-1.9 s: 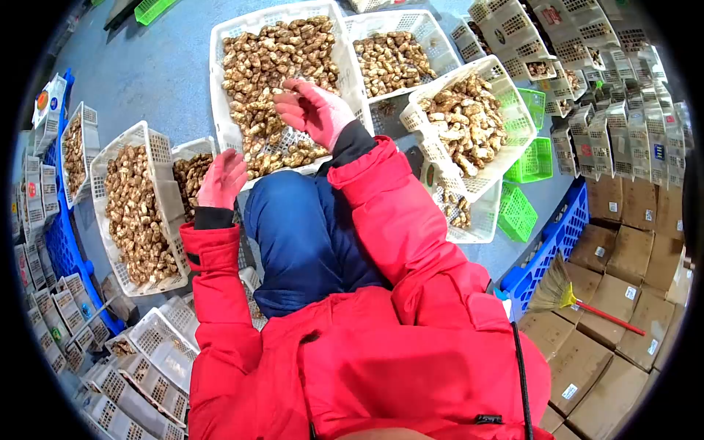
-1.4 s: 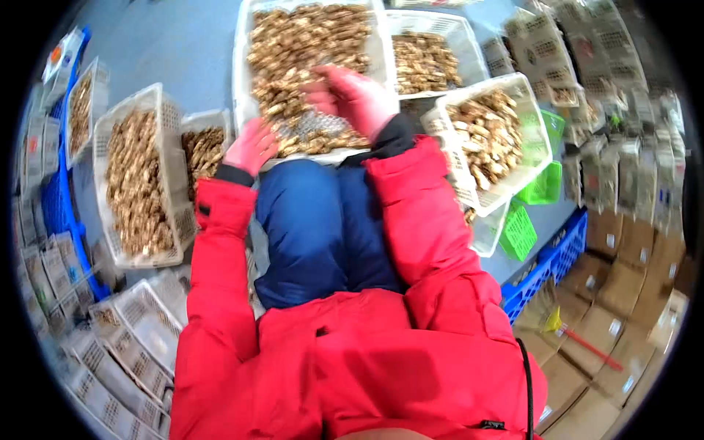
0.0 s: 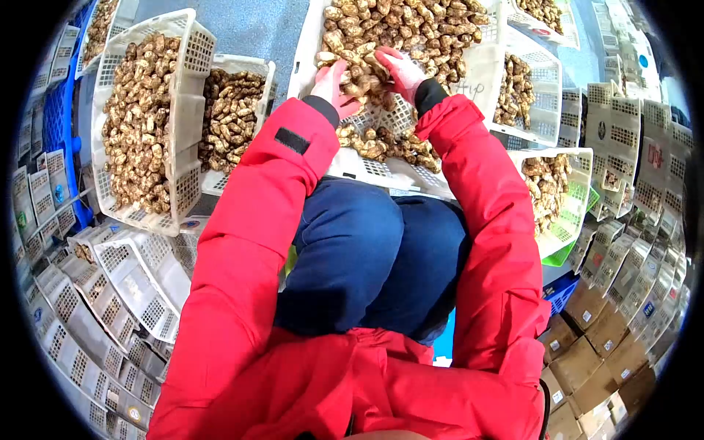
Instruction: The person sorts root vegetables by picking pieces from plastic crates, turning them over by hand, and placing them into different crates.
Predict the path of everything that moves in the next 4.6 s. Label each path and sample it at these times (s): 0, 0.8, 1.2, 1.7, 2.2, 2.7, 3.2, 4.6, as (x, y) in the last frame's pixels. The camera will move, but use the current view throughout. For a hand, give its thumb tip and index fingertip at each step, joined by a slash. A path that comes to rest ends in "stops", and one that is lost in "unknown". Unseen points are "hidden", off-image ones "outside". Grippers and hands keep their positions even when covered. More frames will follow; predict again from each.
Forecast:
handful of brown root vegetables: (363, 75) (368, 88) (377, 107) (371, 106) (374, 107) (366, 107) (394, 108) (322, 140)
left hand: (341, 63)/(337, 66) (345, 56)/(378, 58) (327, 73)/(377, 56) (318, 72)/(359, 52) (326, 73)/(370, 55) (330, 75)/(376, 58) (352, 77)/(397, 66) (289, 88)/(332, 93)
right hand: (378, 50)/(377, 52) (394, 105)/(386, 62) (432, 134)/(436, 103) (490, 131)/(473, 79) (455, 137)/(456, 81) (399, 158)/(384, 107) (500, 111)/(472, 65) (306, 110)/(312, 62)

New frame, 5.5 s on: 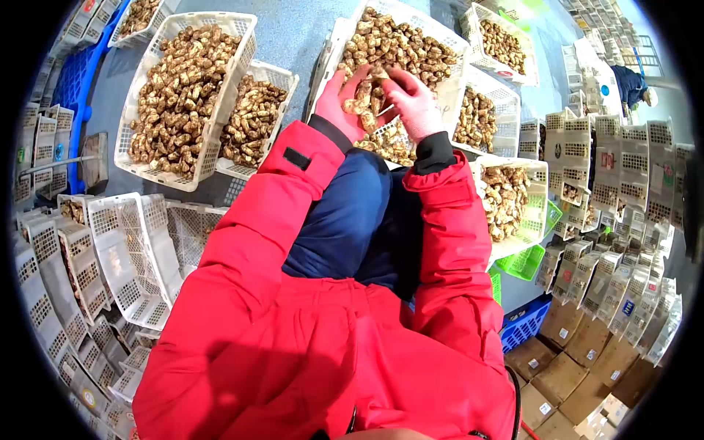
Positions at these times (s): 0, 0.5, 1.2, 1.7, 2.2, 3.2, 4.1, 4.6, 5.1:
handful of brown root vegetables: (365, 99) (358, 95) (342, 91) (319, 100) (327, 98) (293, 103) (281, 105) (269, 125) hidden
left hand: (340, 74)/(369, 67) (331, 72)/(356, 64) (315, 71)/(343, 60) (311, 74)/(343, 68) (309, 75)/(336, 64) (276, 80)/(294, 64) (261, 92)/(278, 77) (255, 115)/(270, 106) (237, 122)/(253, 120)
right hand: (385, 88)/(386, 74) (383, 95)/(390, 78) (341, 32)/(348, 4) (334, 91)/(333, 76) (411, 55)/(402, 37) (371, 72)/(353, 62) (286, 119)/(273, 91) (358, 72)/(356, 56) (356, 47)/(352, 42)

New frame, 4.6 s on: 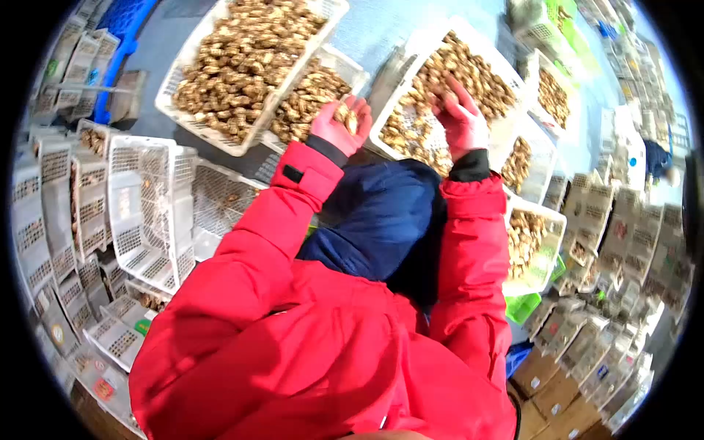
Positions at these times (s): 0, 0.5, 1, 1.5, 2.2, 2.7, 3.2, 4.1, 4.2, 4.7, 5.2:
handful of brown root vegetables: hidden hidden (431, 99) (434, 102) (459, 113) (463, 118) (455, 112) (439, 110) (430, 105) (401, 97) (373, 100)
rounded brown root piece: hidden hidden hidden hidden hidden hidden hidden hidden hidden (474, 88) outside
left hand: (334, 101)/(351, 97) (307, 101)/(319, 104) (416, 95)/(407, 94) (434, 97)/(421, 88) (444, 84)/(463, 89) (442, 89)/(462, 87) (434, 88)/(455, 84) (413, 84)/(435, 82) (400, 82)/(425, 78) (378, 72)/(399, 67) (347, 75)/(371, 68)
right hand: (450, 96)/(448, 79) (448, 70)/(441, 62) (449, 108)/(452, 106) (450, 91)/(449, 92) (508, 128)/(505, 113) (481, 138)/(494, 124) (489, 137)/(484, 125) (512, 81)/(500, 62) (478, 64)/(484, 37) (492, 94)/(479, 76) (387, 66)/(396, 25)

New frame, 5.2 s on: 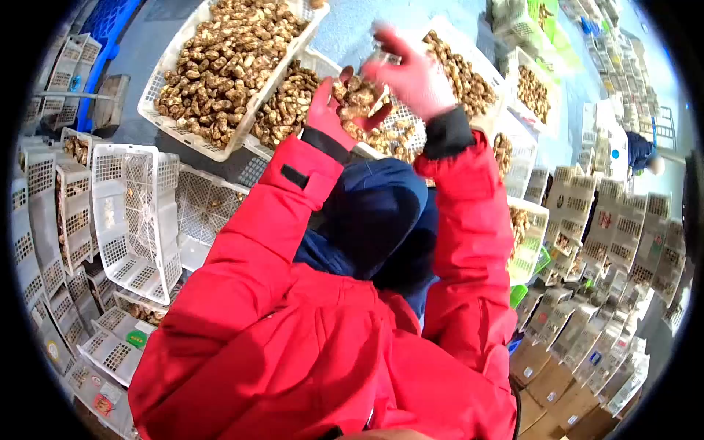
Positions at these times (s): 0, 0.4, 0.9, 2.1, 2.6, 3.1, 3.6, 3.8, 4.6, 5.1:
handful of brown root vegetables: (355, 102) (343, 109) (348, 122) (355, 122) (344, 121) hidden hidden hidden hidden hidden
brown and cream root piece: hidden hidden hidden (374, 99) (429, 100) (389, 84) (404, 99) (413, 103) (397, 105) (430, 105)
left hand: (330, 78)/(353, 71) (319, 85)/(346, 75) (327, 83)/(360, 91) (330, 89)/(352, 83) (321, 96)/(345, 90) (322, 78)/(346, 83) (385, 94)/(390, 85) (366, 75)/(384, 72) (346, 69)/(385, 68) (354, 77)/(384, 73)
right hand: (370, 69)/(379, 28) (413, 66)/(420, 53) (343, 89)/(347, 79) (373, 112)/(375, 104) (444, 86)/(431, 91) (382, 86)/(376, 72) (414, 112)/(419, 85) (434, 109)/(428, 93) (428, 108)/(406, 94) (447, 112)/(443, 91)

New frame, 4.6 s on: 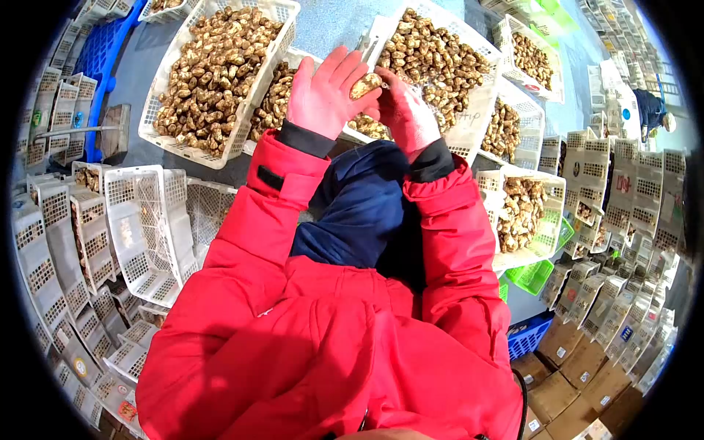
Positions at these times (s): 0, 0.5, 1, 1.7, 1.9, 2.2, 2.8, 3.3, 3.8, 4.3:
brown and cream root piece: (366, 85) (404, 79) (429, 83) (394, 94) (385, 95) (381, 96) (386, 92) (388, 97) (384, 93) (397, 90)
left hand: (304, 60)/(345, 50) (314, 65)/(347, 56) (332, 76)/(361, 75) (370, 90)/(387, 68) (388, 97)/(388, 70) (330, 72)/(364, 60) (331, 76)/(366, 64) (337, 77)/(371, 64) (327, 76)/(359, 63) (350, 94)/(367, 105)
right hand: (397, 80)/(376, 72) (419, 82)/(416, 63) (428, 93)/(428, 68) (394, 96)/(403, 76) (393, 92)/(392, 78) (405, 89)/(383, 81) (379, 101)/(384, 80) (386, 99)/(384, 81) (379, 100)/(384, 79) (413, 96)/(405, 68)

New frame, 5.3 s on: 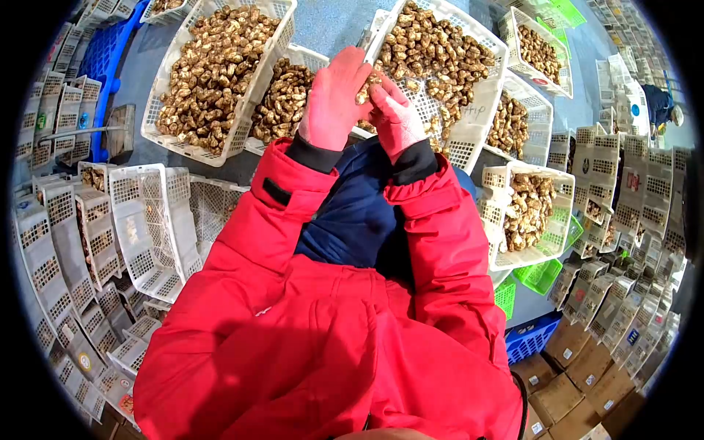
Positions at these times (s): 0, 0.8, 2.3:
brown and cream root piece: (368, 88) (396, 79) hidden
left hand: (318, 70)/(351, 49) (324, 71)/(352, 60) (394, 48)/(386, 51)
right hand: (373, 89)/(368, 72) (399, 86)/(406, 66) (429, 36)/(445, 29)

